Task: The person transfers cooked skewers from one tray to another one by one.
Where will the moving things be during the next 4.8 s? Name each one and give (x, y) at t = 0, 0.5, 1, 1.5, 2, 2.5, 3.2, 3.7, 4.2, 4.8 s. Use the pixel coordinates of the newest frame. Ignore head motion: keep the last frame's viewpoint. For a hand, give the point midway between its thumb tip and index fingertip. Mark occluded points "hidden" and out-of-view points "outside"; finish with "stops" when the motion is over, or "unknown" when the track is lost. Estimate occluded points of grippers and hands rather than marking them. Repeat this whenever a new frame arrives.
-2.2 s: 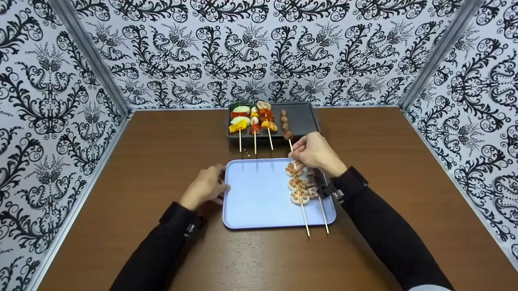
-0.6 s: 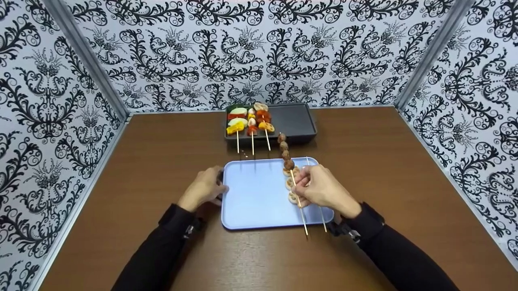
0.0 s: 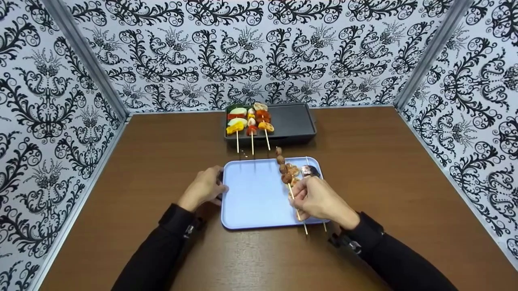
meatball skewer: (285, 173) (284, 181) (282, 186) stops
right hand: (296, 203) (294, 211) (290, 215) (289, 217) (303, 193) (332, 175) (327, 180) stops

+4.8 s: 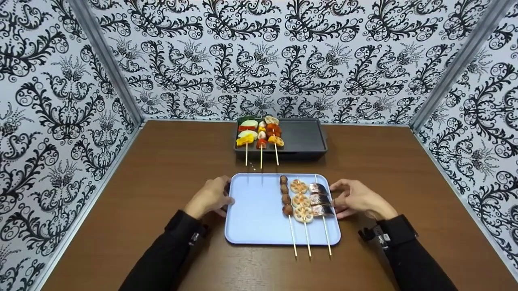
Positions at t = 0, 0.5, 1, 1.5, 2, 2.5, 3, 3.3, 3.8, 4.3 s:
left hand: (234, 192) (234, 193) (234, 192) (238, 170) (245, 159) (249, 155) (249, 156) (249, 156) (248, 158) (244, 157)

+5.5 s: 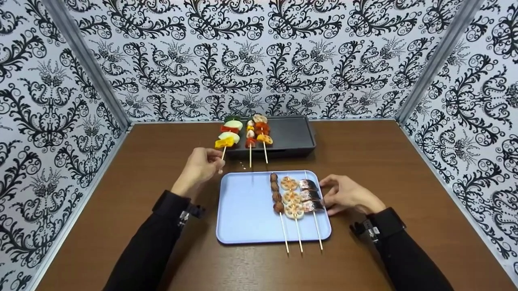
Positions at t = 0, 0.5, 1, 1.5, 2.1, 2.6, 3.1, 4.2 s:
pepper and onion skewer: (228, 138) (228, 145) (226, 153) (227, 164) (231, 179) (240, 187) (248, 195) (264, 198)
left hand: (224, 162) (222, 172) (219, 183) (219, 195) (223, 212) (230, 220) (242, 229) (267, 232)

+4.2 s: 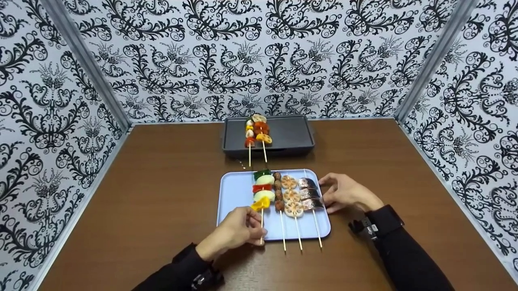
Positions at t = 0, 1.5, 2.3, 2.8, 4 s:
left hand: (266, 230) (251, 184) (251, 159) stops

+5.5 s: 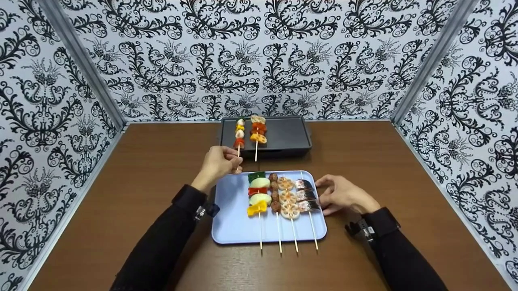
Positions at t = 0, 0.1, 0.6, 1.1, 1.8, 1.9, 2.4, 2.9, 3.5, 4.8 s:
mushroom and pepper skewer: (240, 137) (239, 137) (236, 143) (235, 151) (235, 164) (235, 166) (236, 173) (238, 183) (241, 194) (242, 198)
left hand: (242, 160) (241, 161) (238, 169) (235, 180) (234, 196) (234, 198) (235, 206) (236, 217) (240, 226) (242, 228)

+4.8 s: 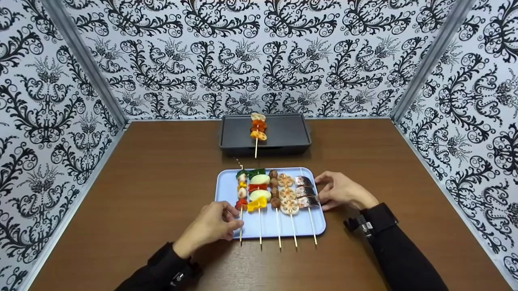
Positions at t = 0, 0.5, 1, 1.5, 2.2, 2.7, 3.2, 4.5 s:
left hand: (242, 223) (239, 212) (236, 190) (233, 172) (243, 153) (253, 148) (259, 147) (258, 147)

